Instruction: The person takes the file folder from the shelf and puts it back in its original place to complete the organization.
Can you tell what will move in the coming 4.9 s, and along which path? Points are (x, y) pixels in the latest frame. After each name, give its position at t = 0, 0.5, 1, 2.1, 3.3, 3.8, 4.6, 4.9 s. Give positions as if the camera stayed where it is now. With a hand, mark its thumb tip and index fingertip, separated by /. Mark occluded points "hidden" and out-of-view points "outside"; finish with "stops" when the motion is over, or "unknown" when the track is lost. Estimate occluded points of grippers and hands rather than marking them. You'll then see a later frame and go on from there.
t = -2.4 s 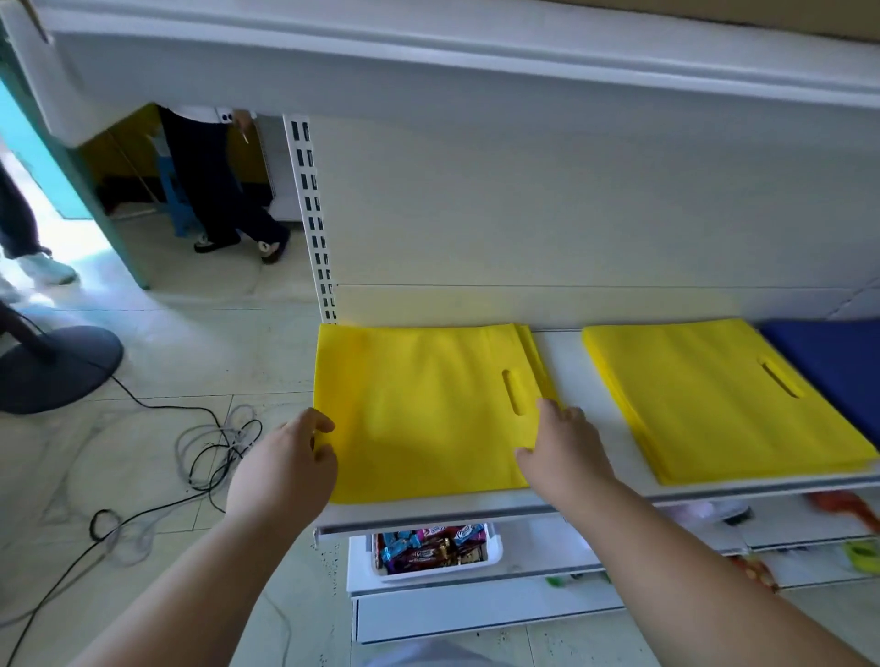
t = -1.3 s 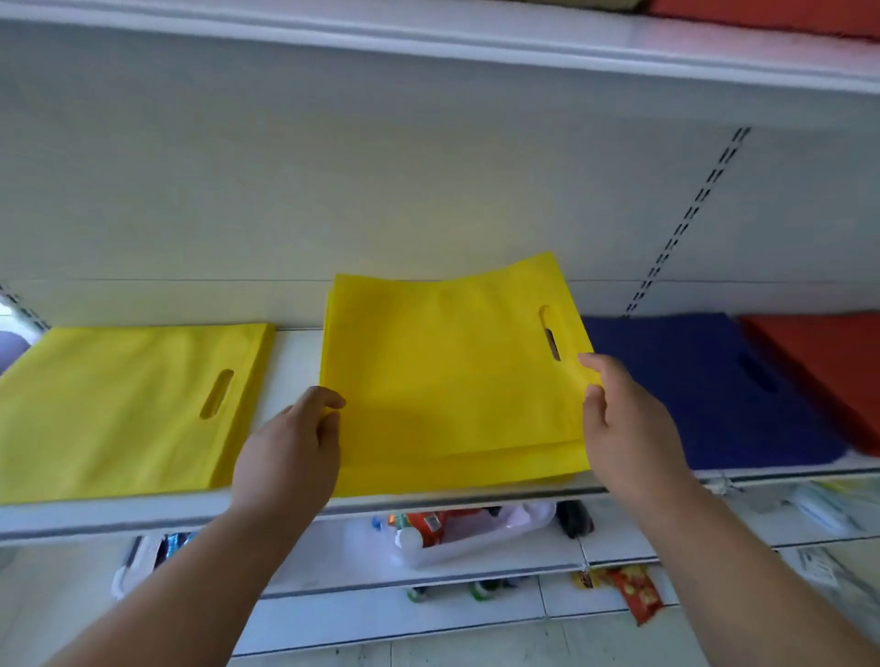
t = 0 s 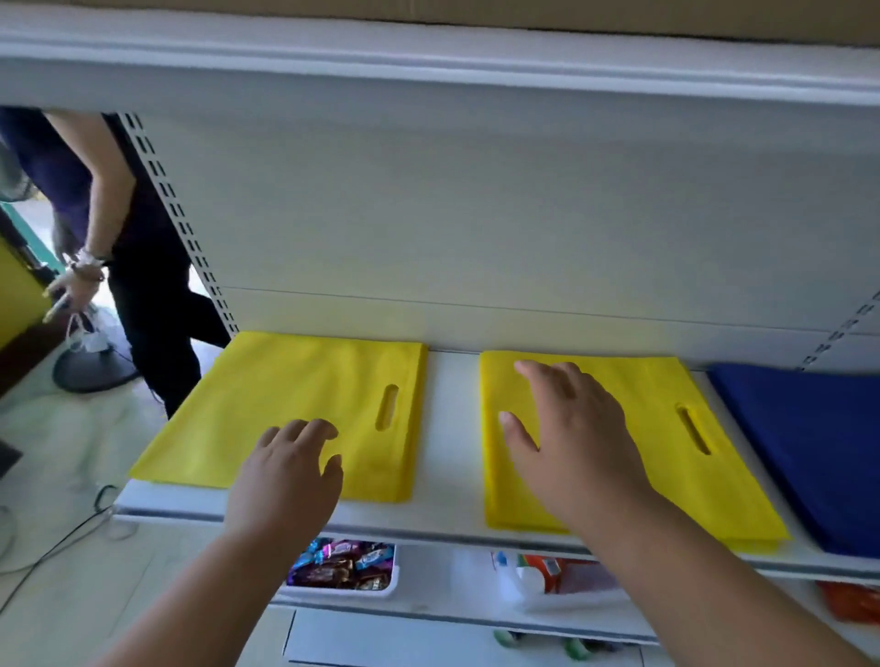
yellow bag-style folder with cut-out handle: (296, 410) (296, 410) (273, 414) (588, 402) (630, 440) stops
yellow bag-style folder with cut-out handle: hidden hidden hidden (291, 413) (291, 413) (291, 413) (309, 399) (432, 401)
left hand: (333, 460)/(330, 437) (185, 453)/(178, 431) (145, 438)/(143, 416) (451, 432)/(459, 422) (395, 495)/(392, 477) (194, 452)/(192, 431) (167, 414)/(181, 405) (290, 411)/(302, 402)
right hand: (510, 418)/(526, 375) (345, 452)/(383, 419) (304, 461)/(356, 428) (738, 435)/(734, 402) (560, 446)/(573, 419) (362, 444)/(387, 435) (393, 414)/(402, 393) (542, 432)/(553, 412)

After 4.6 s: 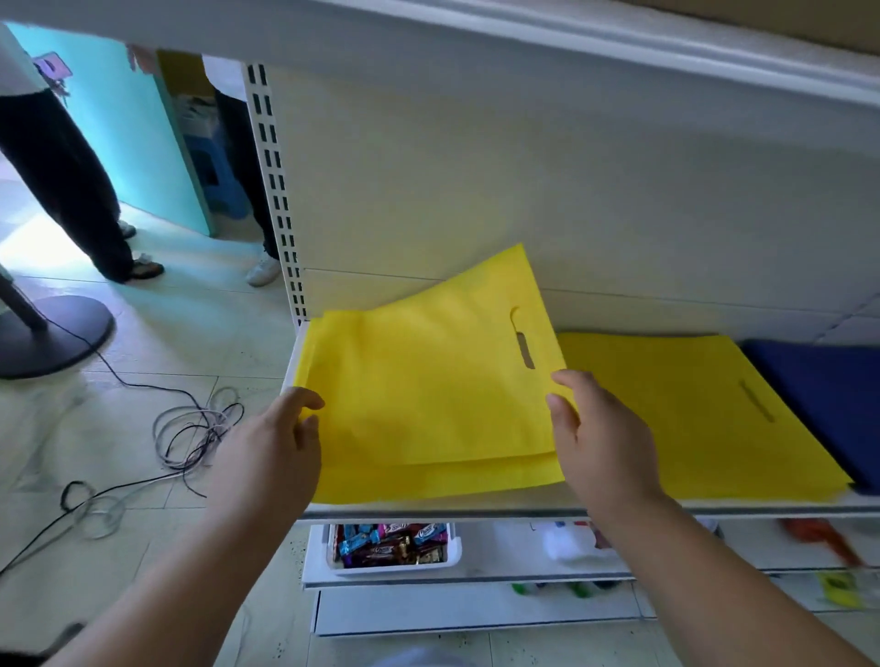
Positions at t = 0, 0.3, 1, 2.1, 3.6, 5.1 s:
yellow bag-style folder with cut-out handle: (433, 388) (559, 386) (700, 410) (694, 412) (694, 412) hidden
yellow bag-style folder with cut-out handle: hidden (349, 390) (349, 390) (349, 390) (407, 410) (644, 405)
left hand: (305, 413)/(315, 402) (443, 403)/(449, 394) (644, 447)/(638, 414) (480, 449)/(471, 428) (276, 411)/(281, 392) (628, 430)/(620, 410)
right hand: (550, 403)/(555, 381) (702, 414)/(703, 396) (840, 424)/(825, 395) (661, 406)/(673, 385) (504, 421)/(519, 366) (811, 427)/(811, 392)

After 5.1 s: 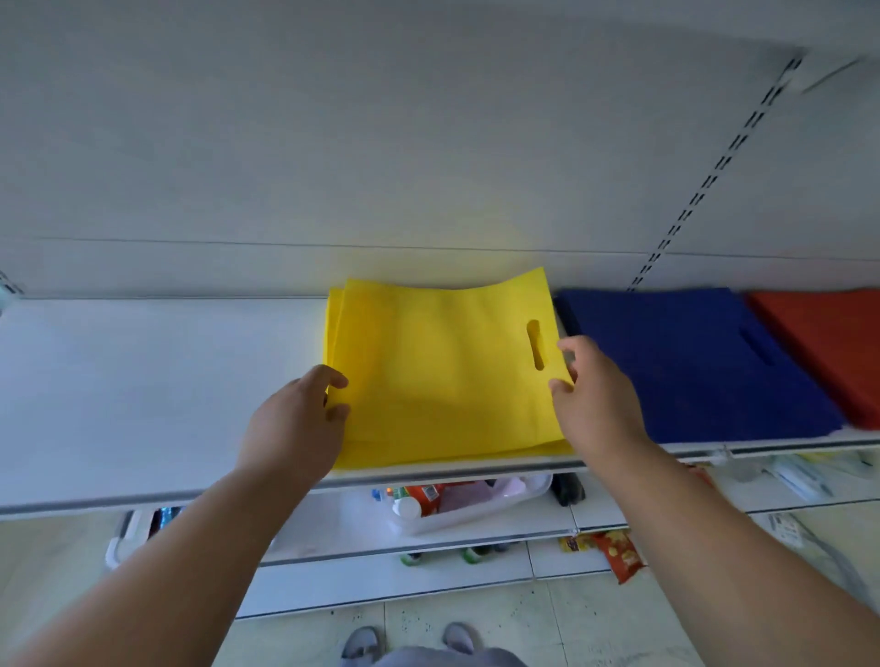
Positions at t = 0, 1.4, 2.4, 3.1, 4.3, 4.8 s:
yellow bag-style folder with cut-out handle: (447, 369) (354, 372) (342, 366) stops
left hand: (338, 396)/(341, 375) (243, 408)/(225, 375) (249, 461)/(247, 395) (307, 459)/(323, 422) (260, 435)/(302, 401) (291, 454)/(304, 412)
right hand: (556, 378)/(560, 339) (463, 391)/(466, 353) (413, 443)/(432, 380) (363, 453)/(365, 415) (394, 426)/(387, 416) (372, 448)/(378, 418)

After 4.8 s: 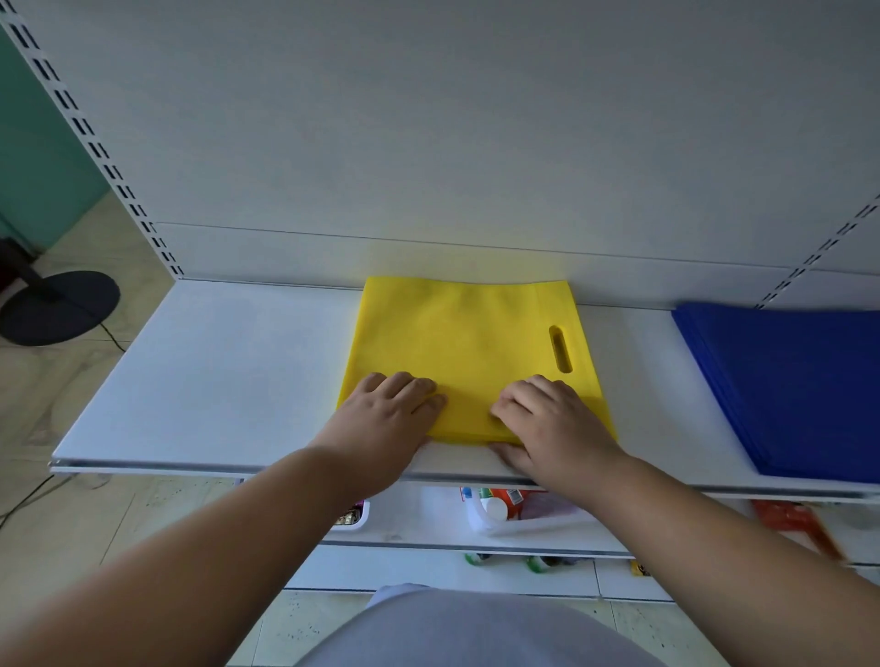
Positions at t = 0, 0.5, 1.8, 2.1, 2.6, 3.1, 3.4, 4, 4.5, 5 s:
left hand: (419, 443)/(432, 404) (393, 430)/(423, 401) (389, 417)/(359, 353) (390, 435)/(361, 349) (395, 428)/(357, 342) (390, 365)/(351, 320) (403, 321)/(384, 296) (384, 321)/(362, 292) (384, 291)/(360, 273) (384, 395)/(349, 352)
right hand: (497, 446)/(503, 417) (539, 442)/(522, 428) (548, 436)/(587, 358) (542, 454)/(588, 350) (551, 414)/(601, 362) (562, 370)/(590, 347) (558, 323)/(574, 317) (574, 327)/(582, 311) (575, 284)/(570, 291) (574, 421)/(590, 372)

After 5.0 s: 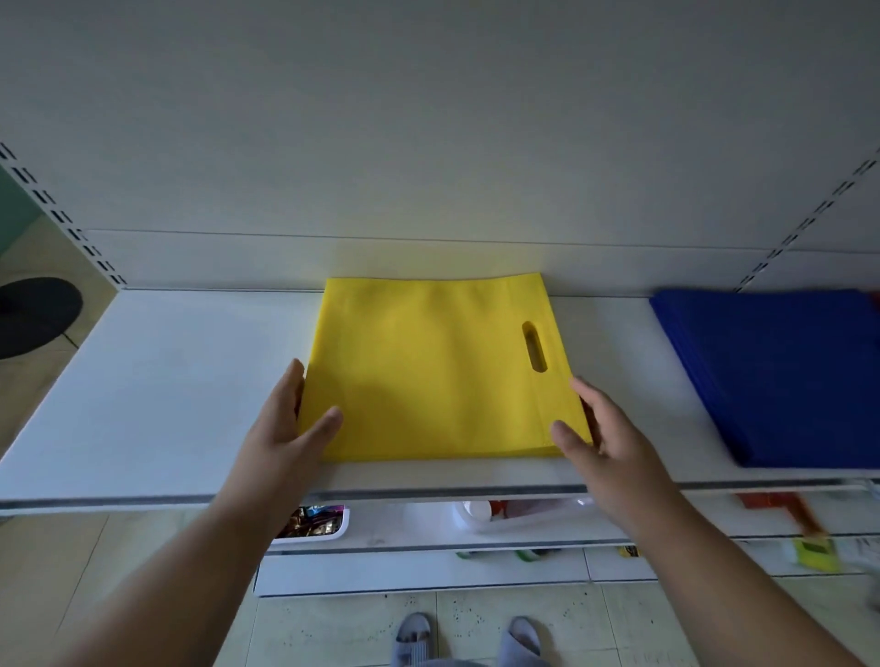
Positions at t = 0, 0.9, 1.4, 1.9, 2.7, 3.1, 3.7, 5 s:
left hand: (345, 410)/(307, 363) (355, 470)/(332, 380) (343, 452)/(331, 387) (303, 401)/(302, 391) (300, 417)/(308, 418) (310, 369)/(317, 366) (328, 323)/(332, 305) (474, 469)/(477, 385)
right hand: (548, 428)/(565, 373) (554, 456)/(555, 388) (529, 458)/(545, 399) (463, 469)/(478, 421) (521, 446)/(558, 357) (540, 347)/(551, 342) (552, 323)/(555, 311) (499, 345)/(512, 325)

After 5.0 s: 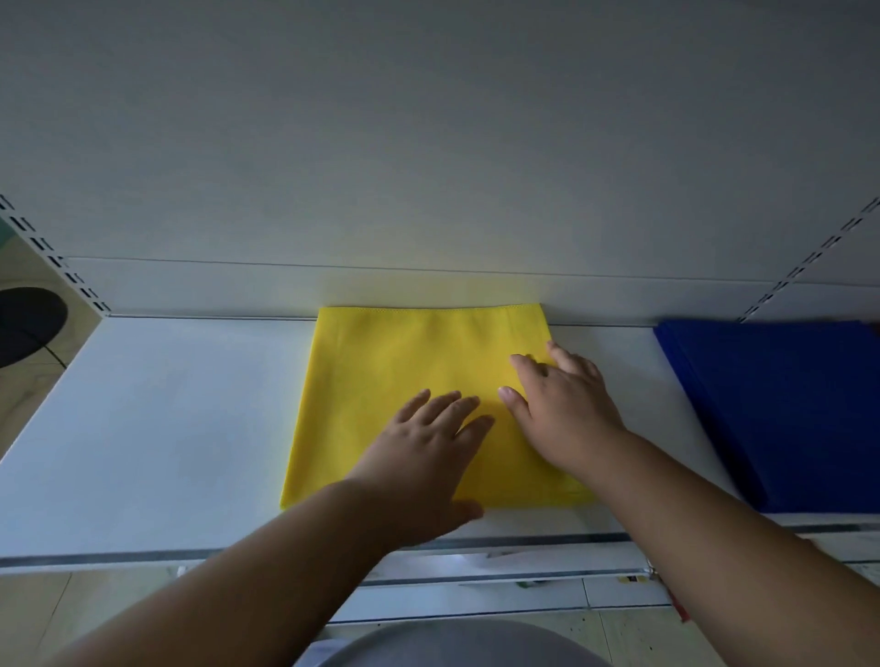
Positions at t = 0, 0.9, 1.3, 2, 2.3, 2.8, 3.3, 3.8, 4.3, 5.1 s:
left hand: (478, 518)/(481, 424) (468, 495)/(450, 395) (456, 507)/(442, 397) (362, 404)/(353, 357) (355, 406)/(351, 351) (340, 396)/(338, 340) (340, 405)/(327, 361) (341, 432)/(323, 387) (363, 513)/(332, 404) (331, 470)/(294, 407)
right hand: (503, 383)/(516, 359) (494, 392)/(513, 355) (498, 411)/(513, 365) (496, 389)/(513, 351) (493, 378)/(519, 360) (497, 369)/(519, 354) (539, 386)/(553, 356) (513, 468)/(564, 379) (508, 497)/(557, 392) (515, 497)/(547, 404)

